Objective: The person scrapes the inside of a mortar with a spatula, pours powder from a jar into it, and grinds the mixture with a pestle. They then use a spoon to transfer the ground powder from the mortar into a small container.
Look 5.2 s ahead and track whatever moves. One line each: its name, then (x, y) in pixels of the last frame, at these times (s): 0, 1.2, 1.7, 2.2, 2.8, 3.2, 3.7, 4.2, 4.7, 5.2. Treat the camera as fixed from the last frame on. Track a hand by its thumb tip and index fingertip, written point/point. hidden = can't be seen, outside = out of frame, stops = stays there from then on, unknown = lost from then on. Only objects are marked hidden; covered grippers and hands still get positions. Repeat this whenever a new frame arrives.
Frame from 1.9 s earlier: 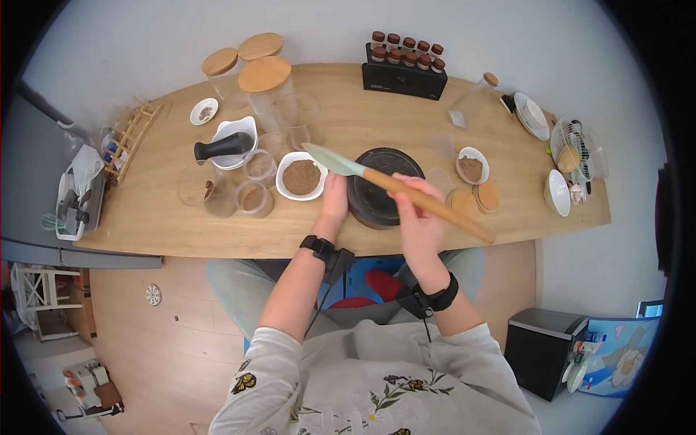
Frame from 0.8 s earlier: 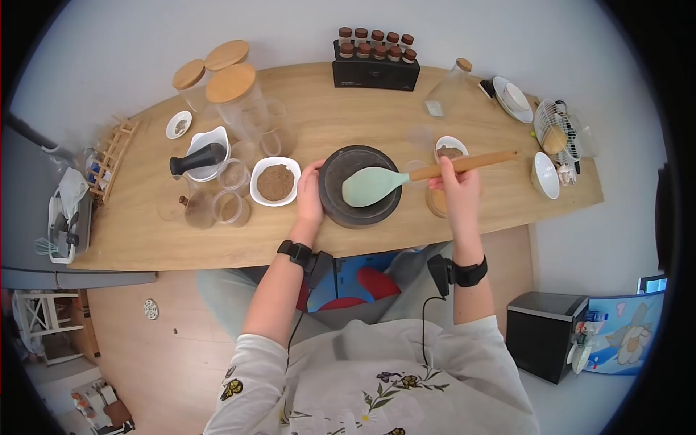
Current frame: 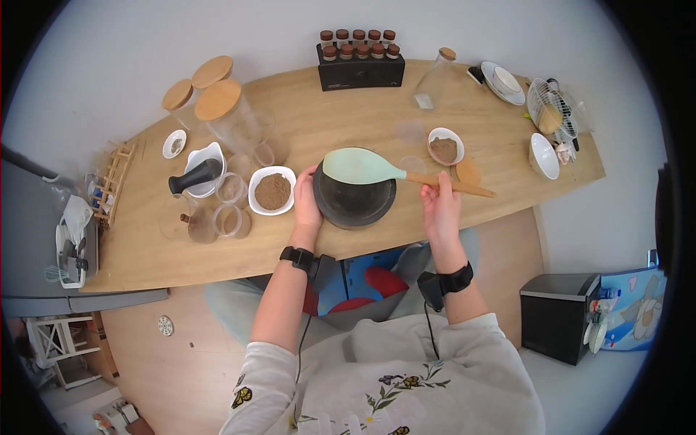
mint green spatula with wooden handle: (413, 176) (412, 163) (412, 183) (414, 188) (366, 177) (409, 180) (424, 168) (462, 199) (467, 207) (450, 215)
left hand: (307, 174)/(320, 167) (309, 176)/(322, 167) (309, 175)/(323, 167) (307, 175)/(321, 167) (307, 176)/(317, 168) (308, 175)/(319, 167) (308, 176)/(320, 167) (308, 177)/(316, 164) (276, 174)/(290, 161) (280, 182)/(287, 176)
right hand: (444, 172)/(439, 176) (430, 141)/(434, 144) (440, 174)/(437, 176) (444, 183)/(438, 185) (390, 180)/(392, 170) (442, 175)/(440, 174) (463, 170)/(457, 169) (499, 206)/(491, 204) (503, 215)/(496, 211) (489, 218)/(482, 216)

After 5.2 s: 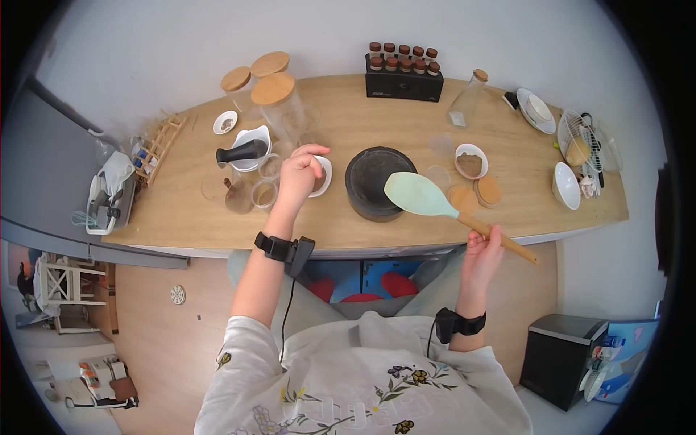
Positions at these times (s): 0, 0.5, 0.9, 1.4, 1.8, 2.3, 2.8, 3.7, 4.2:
mint green spatula with wooden handle: (463, 219) (447, 211) (438, 213) (439, 214) (438, 216) (436, 217) (437, 217) (485, 220) (481, 223)
small clear jar: (265, 195) (265, 195) (265, 195) (265, 195) (266, 196) (271, 198) (272, 201) (374, 159) (370, 160)
left hand: (318, 166)/(325, 162) (317, 171)/(318, 169) (308, 185)/(311, 186) (282, 213)/(268, 199) (280, 203)/(246, 195) (286, 203)/(254, 192) (289, 204)/(257, 192) (361, 164)/(391, 153) (356, 167)/(390, 165)
right hand: (498, 226)/(493, 224) (477, 223)/(476, 220) (465, 229)/(468, 224) (464, 232)/(465, 227) (466, 233)/(467, 228) (462, 236)/(463, 230) (464, 236)/(464, 230) (510, 246)/(508, 239) (507, 248)/(505, 241)

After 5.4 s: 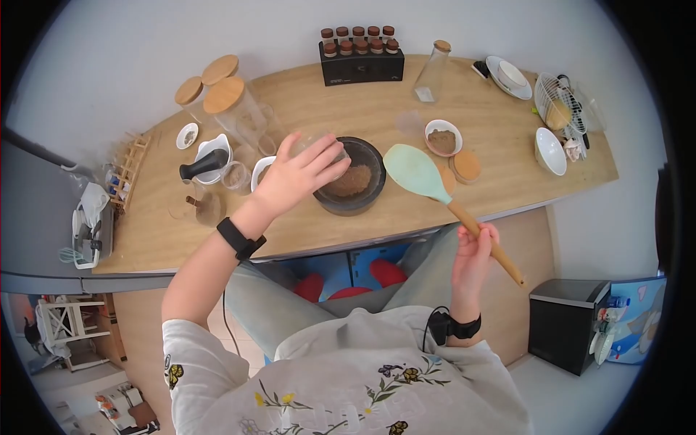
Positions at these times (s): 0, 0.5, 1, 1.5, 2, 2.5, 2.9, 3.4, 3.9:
mint green spatula with wooden handle: (455, 208) (456, 208) (458, 210) (457, 211) (456, 212) (457, 214) (438, 212) (449, 210) (436, 205)
small clear jar: (321, 157) (323, 160) (320, 159) (324, 159) (326, 169) (286, 176) (235, 223) (239, 209) (239, 208)
left hand: (316, 172)/(346, 163) (315, 174)/(344, 168) (307, 176)/(329, 150) (325, 174)/(324, 136) (330, 182)/(338, 145) (257, 171)/(281, 162) (232, 230)/(252, 215) (238, 222)/(257, 204) (221, 250)/(234, 241)
right hand: (487, 230)/(483, 223) (488, 229)/(483, 224) (490, 231)/(485, 225) (489, 232)/(484, 226) (488, 233)/(484, 227) (489, 236)/(482, 230) (471, 232)/(463, 227) (479, 232)/(471, 227) (468, 225)/(458, 220)

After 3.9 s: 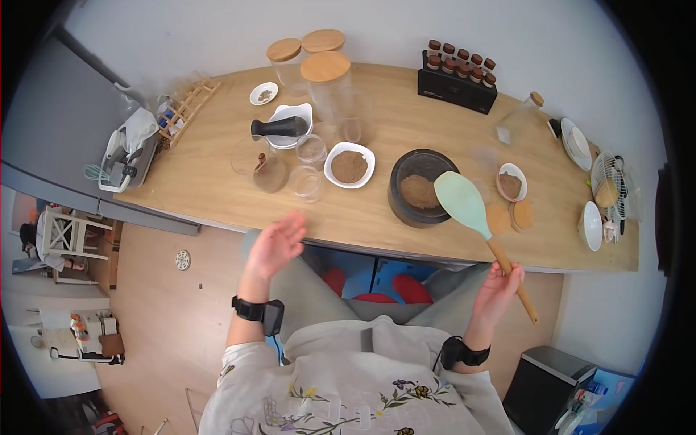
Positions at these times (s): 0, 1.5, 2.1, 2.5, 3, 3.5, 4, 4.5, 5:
mint green spatula with wooden handle: (493, 243) (506, 238) (467, 178) stops
black pestle: (280, 127) (224, 88) (343, 170) (417, 178) (438, 177) (438, 180) (448, 180) (426, 170) (435, 164)
left hand: (278, 220)/(294, 214) (193, 93)/(200, 90) (315, 175)/(305, 151) (413, 180)/(413, 154) (445, 181)/(447, 154) (436, 163)/(433, 141) (382, 171)/(394, 163) stops
right hand: (520, 271)/(513, 264) (531, 266)/(526, 257) (481, 190)/(474, 184) (471, 244)/(465, 239) (480, 260)/(475, 255) (426, 183)/(442, 153) (446, 173)/(464, 162) (415, 167)/(429, 148) (424, 158)/(442, 141)

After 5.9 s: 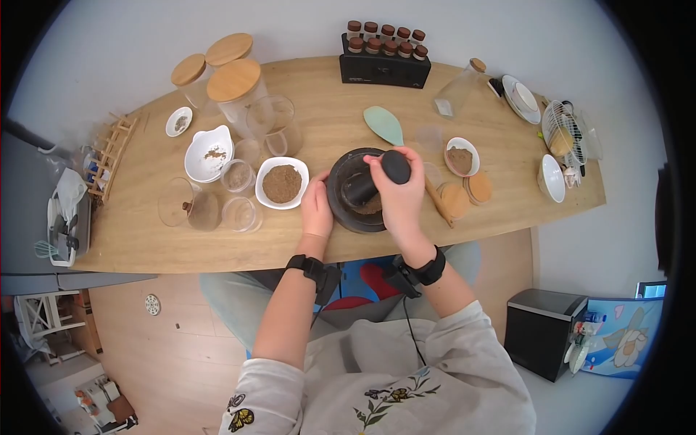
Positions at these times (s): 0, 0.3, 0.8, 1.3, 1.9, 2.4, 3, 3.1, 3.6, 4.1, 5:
black pestle: (377, 178) (372, 181) (392, 167) (372, 186) (368, 179) (369, 166) (362, 183) (372, 175) (391, 180) (368, 195) (387, 187)
right hand: (373, 163)/(394, 150) (361, 175)/(381, 154) (377, 161)/(395, 138) (361, 187)/(373, 161) (356, 178)/(365, 154) (358, 160)/(367, 138) (357, 175)/(357, 163) (367, 167)/(370, 155) (388, 172)/(392, 157) (365, 188)/(370, 176) (387, 174)/(393, 162)

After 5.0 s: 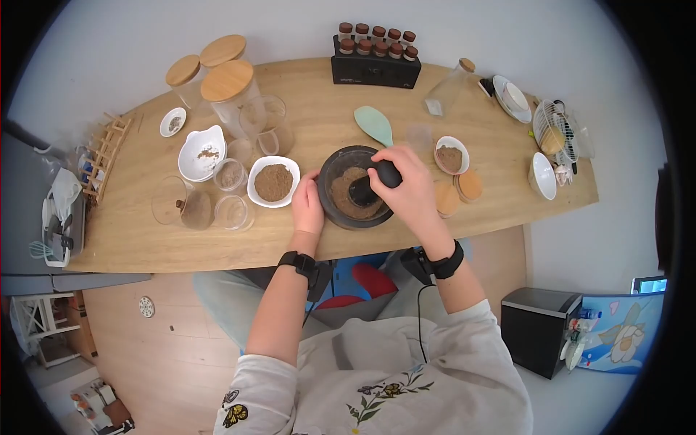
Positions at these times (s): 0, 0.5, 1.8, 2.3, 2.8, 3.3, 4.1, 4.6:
black pestle: (375, 183) (375, 182) (367, 175) (365, 167) (355, 184) (355, 185) (365, 188) (371, 170)
right hand: (375, 170)/(381, 158) (374, 169)/(381, 159) (362, 170)/(365, 157) (360, 162)/(363, 148) (348, 186)/(350, 168) (350, 187)/(350, 171) (367, 189)/(367, 176) (368, 166)/(370, 153)

